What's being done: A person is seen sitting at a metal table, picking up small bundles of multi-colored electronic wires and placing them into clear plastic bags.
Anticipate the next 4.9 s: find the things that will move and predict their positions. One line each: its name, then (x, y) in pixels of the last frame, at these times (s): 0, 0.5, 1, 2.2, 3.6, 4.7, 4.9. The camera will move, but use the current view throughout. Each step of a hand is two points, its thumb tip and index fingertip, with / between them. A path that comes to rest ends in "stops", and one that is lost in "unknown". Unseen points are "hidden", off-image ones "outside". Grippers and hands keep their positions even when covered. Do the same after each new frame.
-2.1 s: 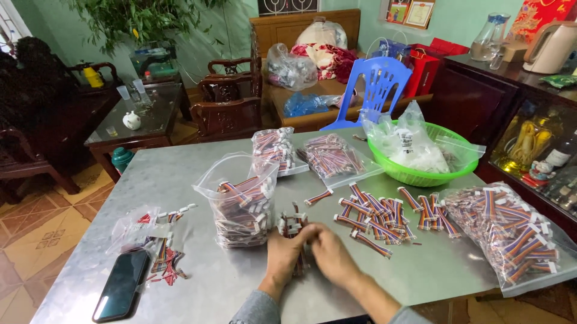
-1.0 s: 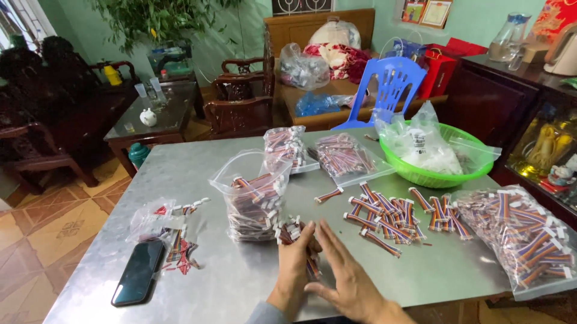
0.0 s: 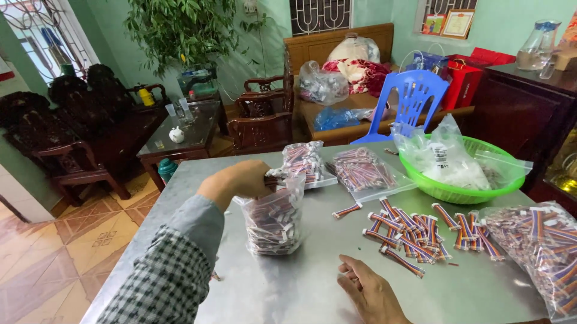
bundle of multicolored wires: (272, 180) (278, 186) (278, 190) hidden hidden hidden hidden
bundle of multicolored wires: (469, 231) (469, 231) (469, 231) (469, 231) (422, 225) (421, 215) (373, 227)
handful of multicolored wires: (417, 234) (417, 234) (417, 234) (418, 231) (404, 242) stops
left hand: (268, 190)/(261, 193) (265, 192)/(288, 183) (265, 194)/(291, 183) (279, 187)/(279, 187) (343, 276)/(344, 276) (344, 270)/(343, 276) (347, 262)/(339, 238)
right hand: (342, 277)/(341, 258) (341, 278)/(339, 269) (341, 278)/(341, 277) (389, 248)/(407, 220) (399, 219)/(433, 216) (408, 212)/(411, 220) (362, 237)/(360, 235)

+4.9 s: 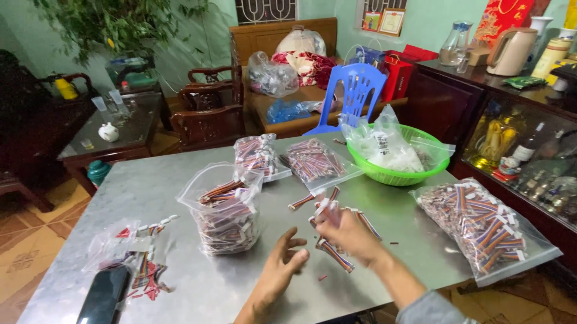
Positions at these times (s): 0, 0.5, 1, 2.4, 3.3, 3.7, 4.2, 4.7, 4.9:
bundle of multicolored wires: (328, 214) (296, 255) (290, 256) (288, 249) (291, 250) (291, 250) (289, 248) (281, 238) (282, 230)
handful of multicolored wires: (362, 227) (362, 227) (362, 227) (362, 227) (351, 224) (363, 200) (363, 198) (313, 206) (288, 225)
left hand: (305, 252)/(296, 229) (296, 239)/(308, 240) (286, 234)/(299, 231) (293, 240)/(297, 253) (299, 242)/(298, 253) (299, 241)/(299, 253) (298, 240)/(299, 253) (296, 227)/(294, 242) (302, 224)/(295, 218)
right hand: (317, 225)/(316, 223) (298, 267)/(286, 255) (297, 246)/(297, 253) (316, 213)/(317, 203) (336, 221)/(356, 212) (361, 202)/(364, 201) (370, 205)/(367, 199) (304, 204)/(303, 200) (289, 230)/(283, 222)

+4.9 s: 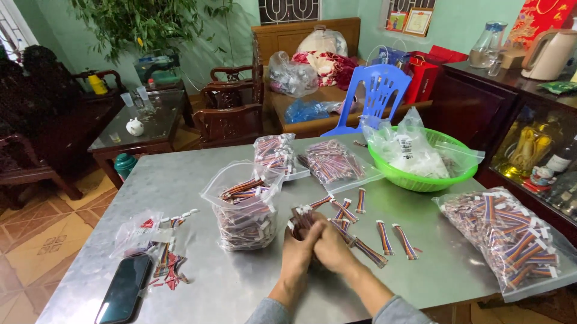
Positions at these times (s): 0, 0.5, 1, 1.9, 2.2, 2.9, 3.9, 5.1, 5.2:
bundle of multicolored wires: (301, 228) (304, 231) (303, 238) (298, 236) (305, 241) (296, 239) (292, 237) (289, 241) (289, 241)
left hand: (321, 223)/(313, 216) (311, 221)/(311, 218) (306, 223)/(303, 222) (320, 235)/(318, 240) (311, 247)/(308, 228) (314, 237)/(307, 237) (310, 237)/(305, 238) (306, 232)/(300, 234) (300, 234)/(297, 231)
right hand: (307, 229)/(301, 220) (309, 247)/(299, 211) (319, 263)/(315, 239) (327, 247)/(316, 240) (298, 250)/(301, 215) (375, 237)/(405, 245) (356, 201)/(362, 196) (315, 251)/(305, 242) (308, 258)/(309, 233)

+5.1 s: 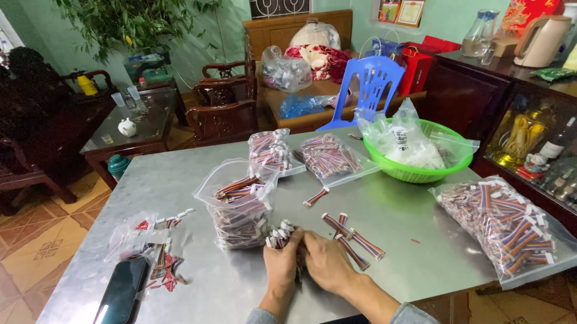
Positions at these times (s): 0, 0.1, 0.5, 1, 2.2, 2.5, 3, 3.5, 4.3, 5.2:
bundle of multicolored wires: (284, 240) (284, 240) (290, 242) (282, 239) (288, 241) (286, 239) (287, 238) (287, 238) (291, 243) (304, 242)
small bunch of multicolored wires: (352, 239) (352, 239) (352, 239) (352, 239) (347, 234) (352, 228) (376, 206) (345, 215) (313, 246) hidden
left hand: (301, 230)/(296, 233) (296, 233)/(293, 229) (301, 233)/(302, 238) (297, 234)/(295, 236) (301, 230)/(307, 236) (303, 233)/(299, 231) (305, 234)/(303, 230) (307, 234)/(303, 237) (303, 230)/(302, 222) (322, 249)/(312, 238)
right hand: (311, 250)/(301, 241) (304, 257)/(304, 231) (310, 193)/(316, 198) (319, 194)/(320, 197) (347, 259)/(365, 238) (369, 242)/(373, 246) (395, 217)/(394, 222) (357, 222)/(358, 220) (315, 242)/(309, 230) (321, 223)/(295, 229)

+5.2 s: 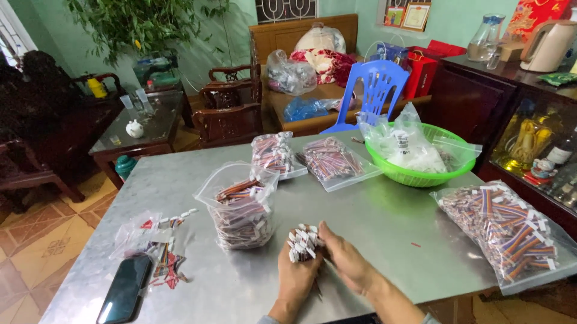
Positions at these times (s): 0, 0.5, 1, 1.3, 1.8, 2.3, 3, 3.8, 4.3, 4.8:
open clear zip bag of wires: (240, 210) (240, 210) (240, 210) (240, 210) (240, 210) (240, 210) (240, 210) (244, 225) (263, 234) (275, 240)
bundle of multicolored wires: (304, 243) (287, 244) (289, 249) (301, 253) (300, 261) (243, 156) (250, 183) (256, 193) hidden hidden
left hand: (322, 250)/(312, 239) (306, 239)/(298, 244) (303, 237)/(301, 240) (315, 245)/(315, 233) (322, 259)/(319, 258) (247, 184)/(249, 177) (249, 201)/(240, 182) (263, 210)/(237, 207) (272, 206)/(261, 209) (268, 210)/(271, 198)
right hand: (320, 224)/(295, 229) (302, 264)/(328, 252) (339, 284)/(339, 288) (330, 267)/(330, 262) (293, 282)/(286, 237) (327, 272)/(325, 269) (325, 280)/(324, 274) (259, 218)/(269, 222) (287, 211)/(291, 214) (307, 213)/(309, 216)

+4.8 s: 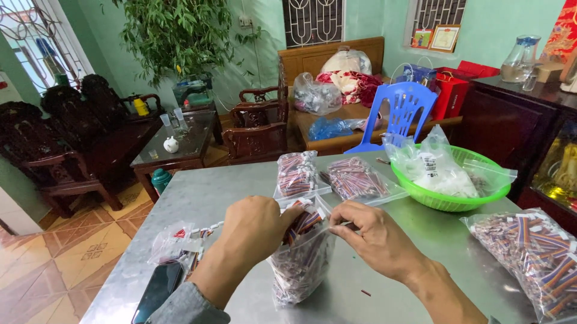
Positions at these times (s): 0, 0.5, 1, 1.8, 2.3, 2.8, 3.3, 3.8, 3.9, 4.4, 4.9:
open clear zip bag of wires: (299, 252) (305, 252) (323, 257) (317, 258) (311, 262) (316, 270) (313, 280) (316, 230) (313, 229) (310, 244) (312, 251)
left hand: (293, 224)/(297, 213) (276, 210)/(276, 231) (308, 274)/(280, 214) (326, 294)/(295, 246) (331, 292)/(291, 254) (289, 237)/(289, 237) (286, 248)/(290, 245) (272, 213)/(271, 209) (275, 221)/(275, 215) (282, 232)/(281, 228) (289, 236)/(290, 237)
right hand: (331, 228)/(332, 232) (341, 218)/(339, 221) (326, 205)/(328, 211) (358, 221)/(351, 222) (302, 276)/(298, 239) (316, 266)/(310, 259) (307, 283)/(297, 253) (351, 180)/(363, 195) (346, 185)/(353, 196) (320, 199)/(323, 198) (303, 237)/(314, 226)

